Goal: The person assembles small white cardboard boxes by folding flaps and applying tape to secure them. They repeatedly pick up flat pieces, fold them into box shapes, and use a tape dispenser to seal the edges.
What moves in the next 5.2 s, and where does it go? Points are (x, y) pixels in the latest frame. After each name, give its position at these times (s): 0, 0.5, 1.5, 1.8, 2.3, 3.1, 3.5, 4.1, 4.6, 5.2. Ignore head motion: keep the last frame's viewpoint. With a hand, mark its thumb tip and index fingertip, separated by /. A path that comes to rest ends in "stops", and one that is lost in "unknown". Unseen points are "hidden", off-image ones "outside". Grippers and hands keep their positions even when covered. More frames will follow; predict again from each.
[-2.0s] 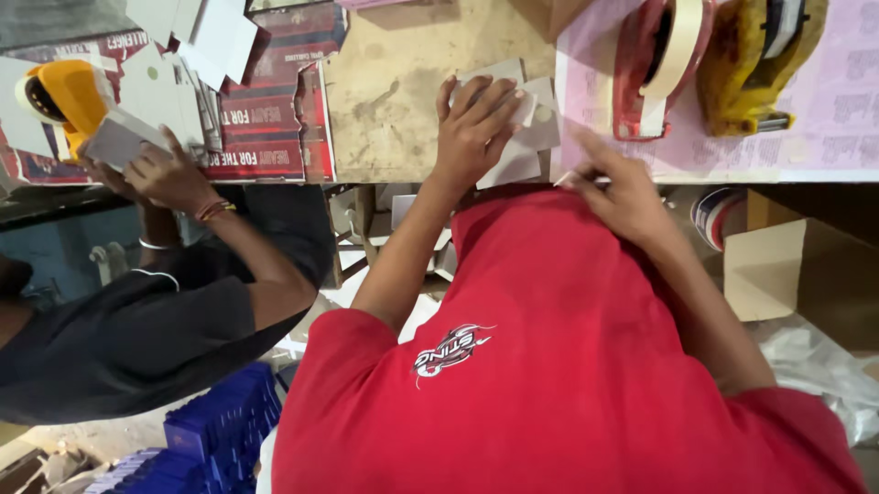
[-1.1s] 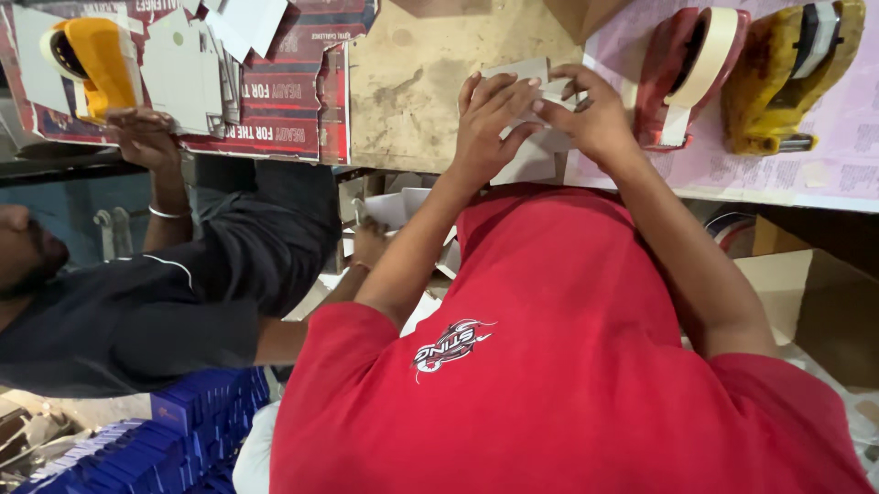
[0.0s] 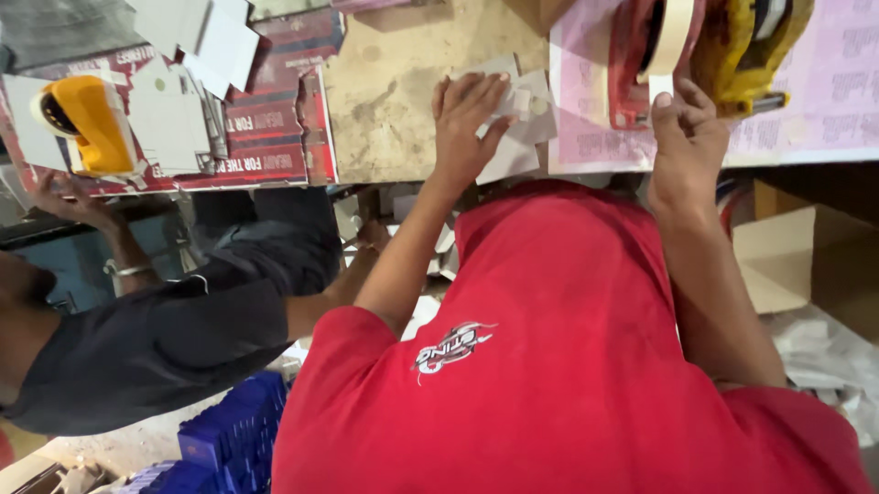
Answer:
small white cardboard box: (497, 104) (503, 105) (492, 99) (473, 104) (467, 143) (442, 135) (451, 120) (455, 113) (457, 114) (449, 121)
short strip of masking tape: (661, 91) (640, 161) (681, 161) (695, 161) (567, 115) (507, 92) (481, 77) (497, 67) (504, 66) (499, 73)
left hand: (512, 116)/(506, 79) (513, 122)/(508, 92) (501, 116)/(497, 83) (490, 120)/(484, 86) (494, 113)/(449, 65) (432, 87)/(413, 85) (460, 87)/(448, 111) (456, 77)/(446, 105) (460, 74)/(449, 104) (453, 76)/(442, 106)
right hand: (657, 107)/(649, 111) (635, 155)/(653, 151) (647, 183)/(724, 134) (637, 204)/(716, 157) (535, 176)/(570, 105) (489, 156)/(503, 79) (470, 121)/(473, 57) (468, 118)/(483, 47) (469, 112)/(489, 48) (473, 124)/(494, 51)

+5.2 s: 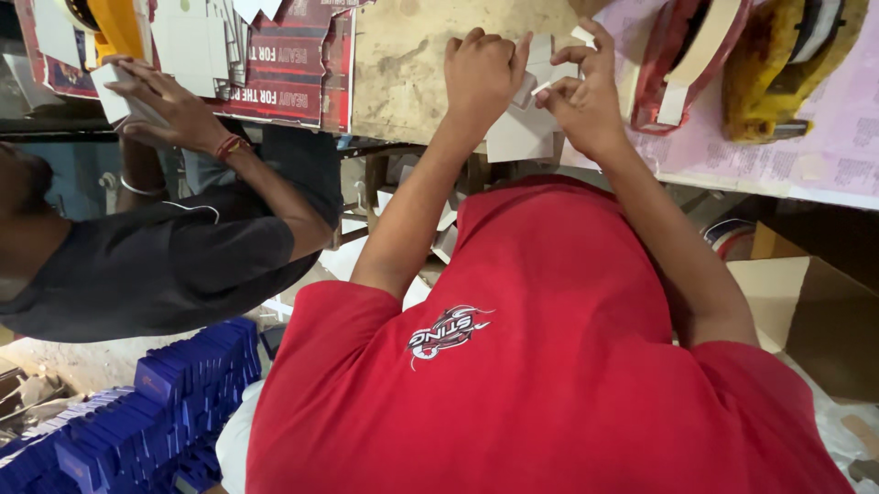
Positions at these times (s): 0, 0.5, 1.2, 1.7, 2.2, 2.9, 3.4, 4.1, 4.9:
small white cardboard box: (515, 80) (521, 72) (537, 78) (552, 80) (568, 80) (585, 115) (623, 123) (612, 117) (619, 101)
short strip of masking tape: (582, 36) (572, 20) (592, 40) (574, 61) (631, 65) (628, 103) (696, 99) (689, 120) (655, 99)
left hand: (534, 26)/(510, 61) (543, 18)/(523, 50) (561, 17)/(537, 53) (578, 20)/(548, 55) (566, 46)/(557, 64) (602, 131)/(610, 88) (637, 131)/(649, 85) (623, 133)/(633, 87) (634, 120)/(646, 67)
right hand: (538, 91)/(584, 7) (532, 77)/outside (545, 75)/(581, 14) (554, 92)/(558, 35) (584, 85)/(634, 38) (590, 145)/(625, 83) (624, 135)/(704, 60) (672, 117)/(681, 93) (651, 98)/(685, 26)

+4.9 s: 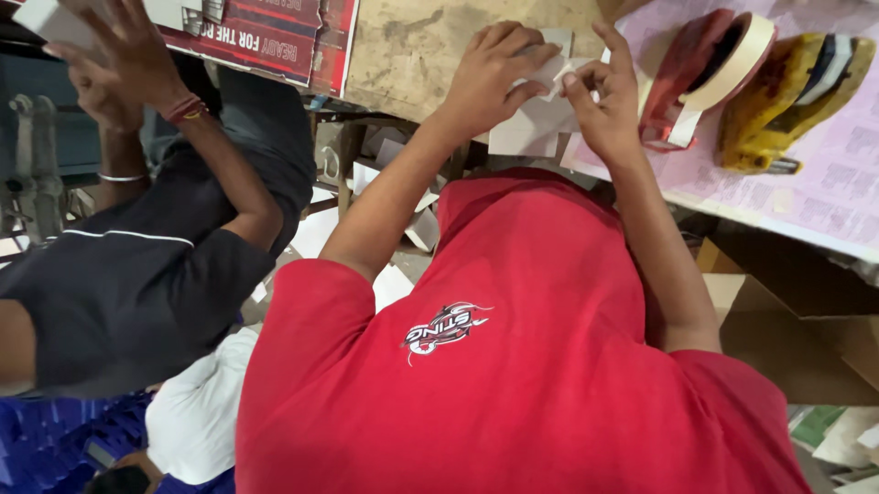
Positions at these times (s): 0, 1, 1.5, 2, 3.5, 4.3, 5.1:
small white cardboard box: (537, 74) (540, 69) (543, 63) hidden (339, 240) hidden (371, 177)
right hand: (563, 76)/(594, 19) (557, 72)/(547, 42) (553, 55)/(553, 44) (615, 59)/(593, 57) (556, 101)/(546, 100) (546, 135)/(538, 123) (576, 155)/(563, 130)

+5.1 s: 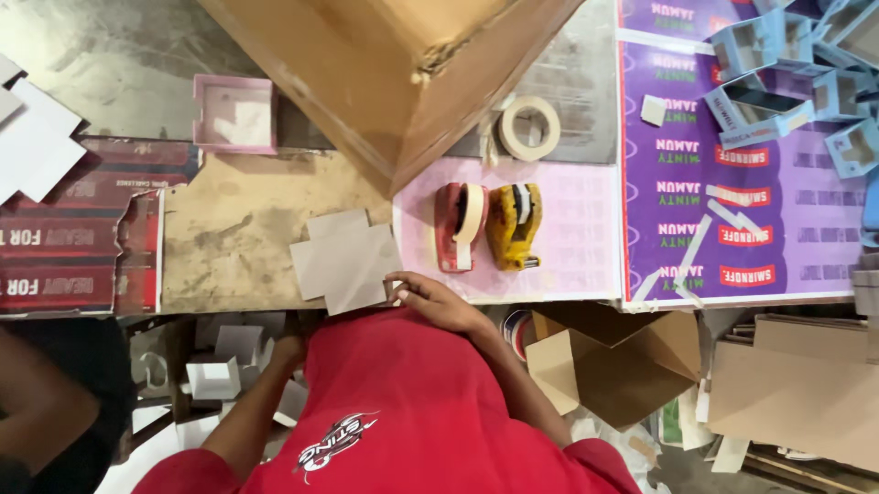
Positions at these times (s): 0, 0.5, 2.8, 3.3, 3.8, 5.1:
left hand: (337, 311)/(300, 274) (343, 325)/(335, 306) (311, 318)/(303, 316) (317, 326)/(307, 327) (317, 262)/(278, 244) (289, 248)/(313, 267)

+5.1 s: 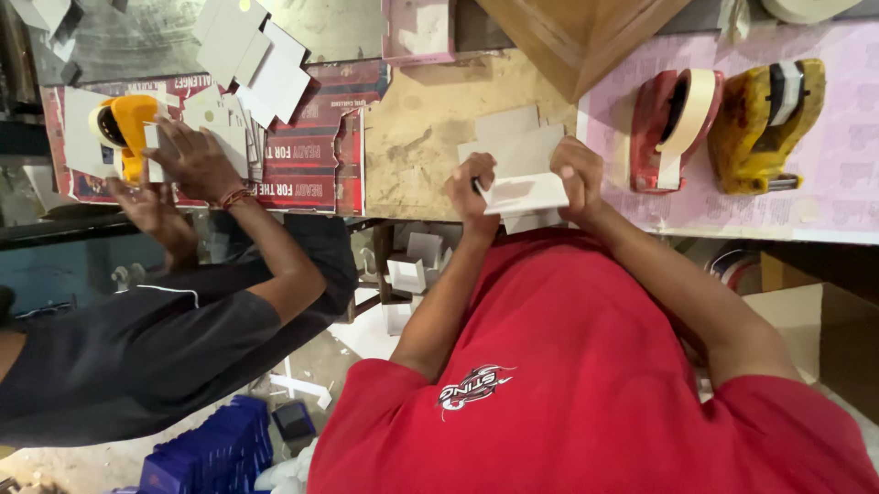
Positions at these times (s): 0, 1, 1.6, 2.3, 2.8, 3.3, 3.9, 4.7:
left hand: (463, 160)/(489, 180) (545, 158)/(529, 177) stops
right hand: (563, 171)/(562, 179) (568, 156)/(537, 164) (562, 154)/(537, 171) (621, 195)/(632, 183) (676, 179)/(671, 188) (656, 217)/(678, 221) (653, 231)/(681, 231) (680, 238)/(701, 233)

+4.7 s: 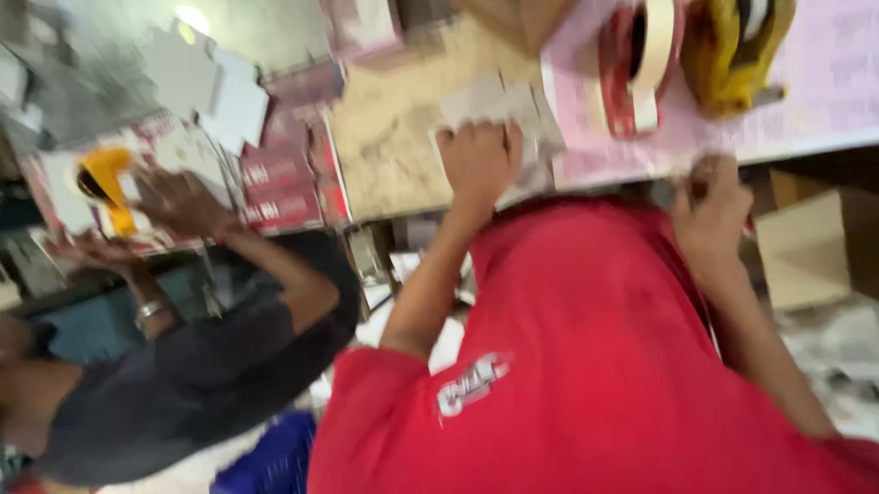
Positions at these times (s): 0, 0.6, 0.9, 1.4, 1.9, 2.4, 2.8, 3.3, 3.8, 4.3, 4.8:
left hand: (512, 119)/(499, 146) (511, 120)/(501, 148) (512, 120)/(500, 148) (514, 120)/(503, 149) (513, 126)/(503, 152) (515, 123)/(503, 152) (515, 123)/(504, 151) (518, 120)/(507, 148) (517, 120)/(505, 145) (519, 121)/(505, 146) (532, 166)/(502, 179)
right hand: (675, 172)/(697, 162) (652, 122)/(652, 132) (656, 191)/(665, 183) (558, 152)/(566, 102) (537, 151)/(538, 141) (540, 150)/(538, 136) (554, 141)/(551, 120) (543, 149)/(551, 108) (528, 143)/(525, 139) (539, 144)/(526, 135) (541, 132)/(542, 100)

